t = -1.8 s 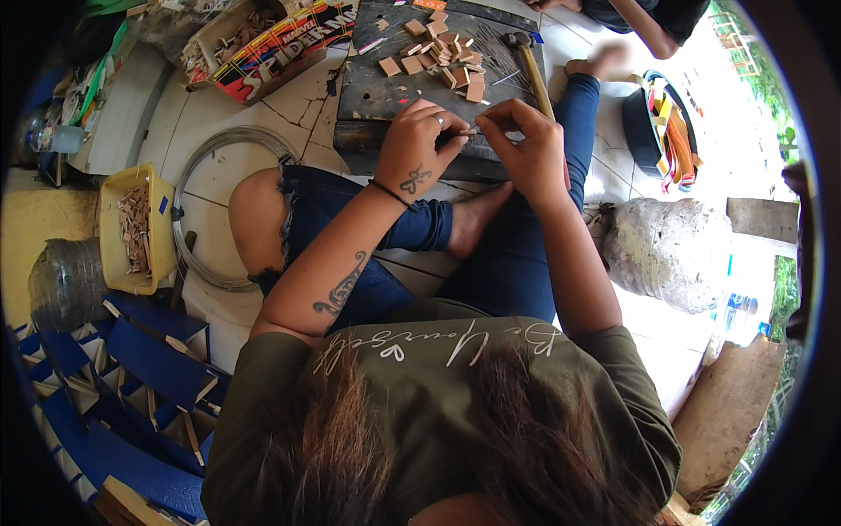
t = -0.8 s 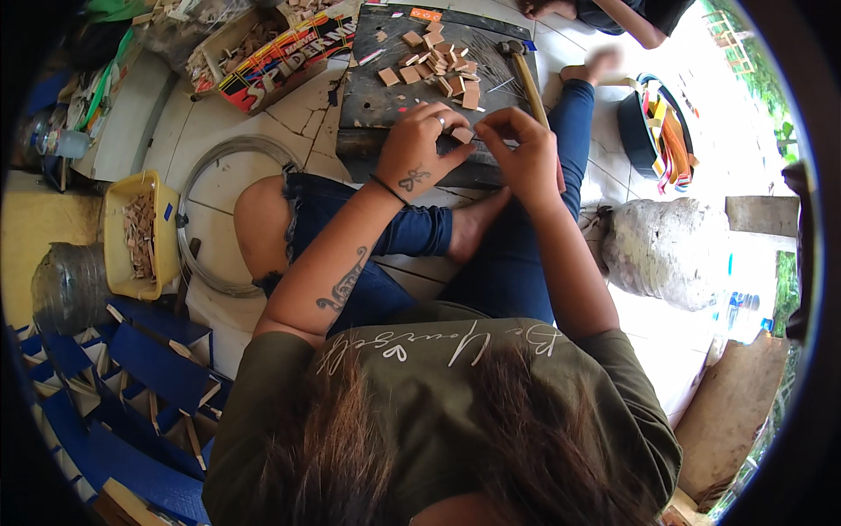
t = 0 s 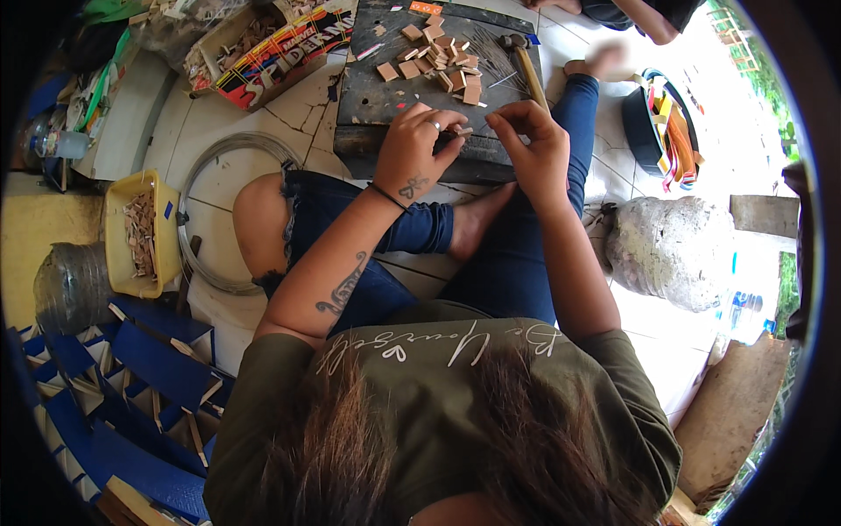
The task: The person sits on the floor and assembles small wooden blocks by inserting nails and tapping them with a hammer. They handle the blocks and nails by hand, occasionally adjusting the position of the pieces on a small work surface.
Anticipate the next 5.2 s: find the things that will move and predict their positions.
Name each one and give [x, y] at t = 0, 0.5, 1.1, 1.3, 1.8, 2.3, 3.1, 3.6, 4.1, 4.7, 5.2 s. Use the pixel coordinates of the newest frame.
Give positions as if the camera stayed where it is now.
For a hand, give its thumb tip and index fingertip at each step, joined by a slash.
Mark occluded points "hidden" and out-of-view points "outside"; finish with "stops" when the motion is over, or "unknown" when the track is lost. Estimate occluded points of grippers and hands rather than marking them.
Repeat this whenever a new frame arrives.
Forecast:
wooden-handled hammer: [536, 89] [536, 89] [536, 89] [536, 89] [537, 93] [544, 156] [538, 170] [534, 166] [534, 160] [530, 157] [503, 110]
small wooden block: [463, 130] [463, 134] [467, 133] [465, 129] hidden hidden hidden hidden hidden [459, 138] [478, 153]
left hand: [462, 140]/[462, 127] [461, 143]/[460, 132] [459, 142]/[458, 131] [469, 137]/[463, 129] [471, 131]/[466, 131] [470, 130]/[465, 132] [467, 130]/[461, 132] [467, 132]/[462, 134] [467, 131]/[461, 133] [459, 139]/[453, 142] [478, 153]/[471, 151]
right hand: [490, 120]/[497, 116] [479, 123]/[486, 117] [476, 126]/[481, 119] [476, 126]/[481, 119] [539, 133]/[557, 113] [575, 240]/[575, 194] [572, 246]/[575, 199] [574, 241]/[576, 194] [573, 239]/[574, 193] [550, 203]/[562, 176] [483, 140]/[483, 134]

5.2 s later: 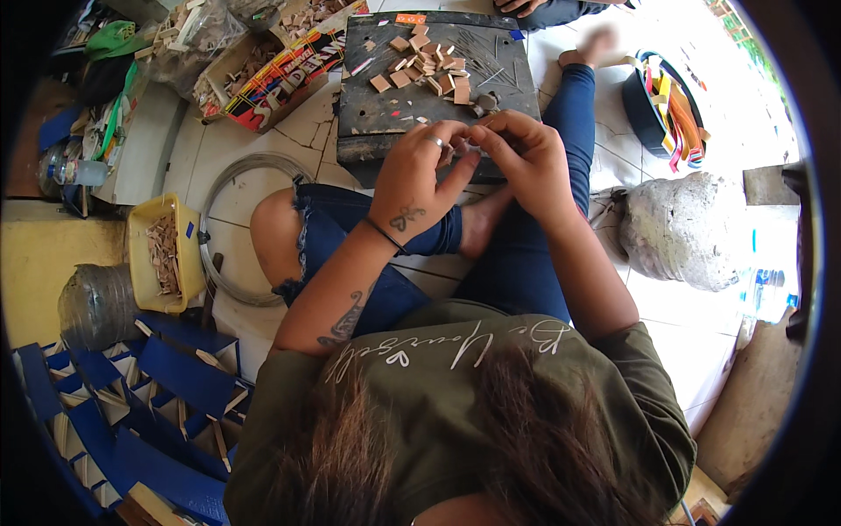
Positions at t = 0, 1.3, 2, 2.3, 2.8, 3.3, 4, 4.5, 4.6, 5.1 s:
wooden-handled hammer: [488, 105] hidden hidden hidden [526, 142] [532, 143] [541, 136] [536, 139] [531, 141] [514, 165]
small wooden block: [469, 149] [464, 124] [462, 124] [461, 118] [463, 115] [463, 118] [464, 120] [452, 125] [451, 125] [440, 130]
left hand: [469, 148]/[462, 148] [463, 131]/[459, 124] [462, 126]/[457, 125] [466, 122]/[459, 122] [463, 118]/[461, 118] [462, 119]/[458, 122] [461, 121]/[457, 121] [445, 141]/[437, 135] [447, 145]/[441, 138] [439, 147]/[441, 141]
right hand: [472, 136]/[473, 131] [476, 105]/[479, 98] [470, 119]/[473, 113] [470, 115]/[475, 107] [551, 191]/[558, 162] [567, 210]/[566, 166] [568, 208]/[567, 167] [561, 206]/[560, 173] [559, 207]/[558, 173] [546, 220]/[542, 177]

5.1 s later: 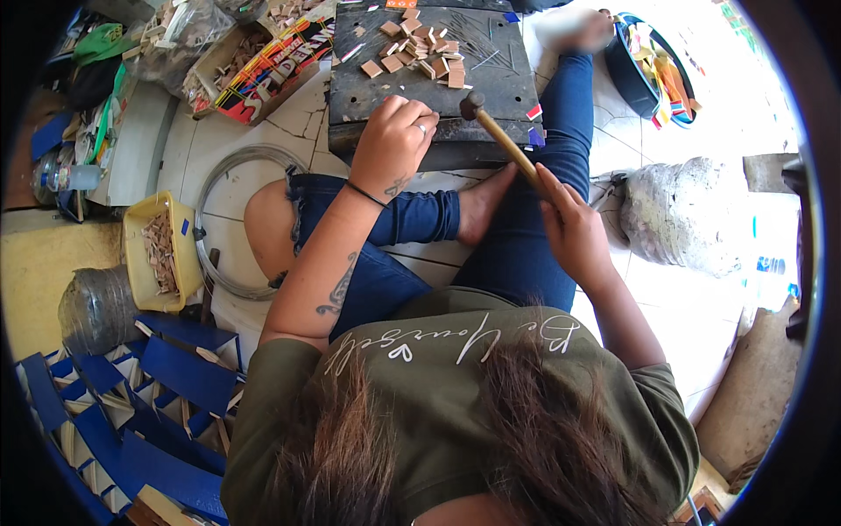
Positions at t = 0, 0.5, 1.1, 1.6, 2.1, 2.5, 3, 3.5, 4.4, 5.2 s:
wooden-handled hammer: [511, 149] [513, 151] [510, 142] [506, 150] [507, 136] [516, 135] [549, 123] [517, 133] [513, 138] [524, 54]
small wooden block: [434, 114] [435, 115] [422, 118] [426, 117] [429, 117] [428, 115] [435, 111] [442, 110] [441, 107] [292, 142]
thin metal nail: hidden hidden [446, 123] [446, 126] [447, 113] [448, 113] hidden hidden hidden [256, 133]
left hand: [433, 132]/[435, 126] [433, 129]/[435, 123] [432, 122]/[428, 117] [436, 139]/[434, 131] [433, 120]/[432, 112] [433, 118]/[430, 112] [440, 113]/[438, 107] [445, 109]/[439, 112] [444, 110]/[439, 114] [287, 130]/[292, 126]
right hand: [546, 205]/[540, 160] [548, 207]/[542, 168] [544, 203]/[541, 162] [545, 206]/[535, 162] [542, 200]/[534, 154] [543, 194]/[536, 151] [562, 184]/[563, 137] [554, 196]/[545, 143] [552, 193]/[536, 141] [551, 128]/[545, 86]

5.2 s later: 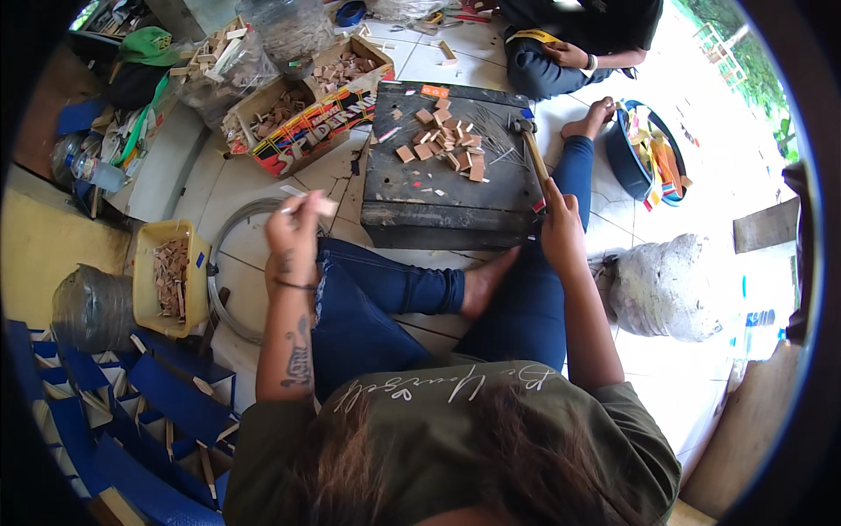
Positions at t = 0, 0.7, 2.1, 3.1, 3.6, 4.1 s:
small wooden block: hidden hidden [449, 203] [495, 235] hidden hidden
thin metal nail: [293, 191] [179, 225] hidden hidden hidden hidden
left hand: [322, 194]/[326, 191] [181, 230]/[175, 226] [453, 210]/[448, 202] [458, 205]/[454, 186] [455, 284]/[457, 274] [456, 262]/[450, 262]
right hand: [552, 217]/[550, 178] [499, 140]/[504, 133] [464, 192]/[470, 186] [475, 187]/[479, 182] [558, 193]/[560, 188] [563, 203]/[566, 198]

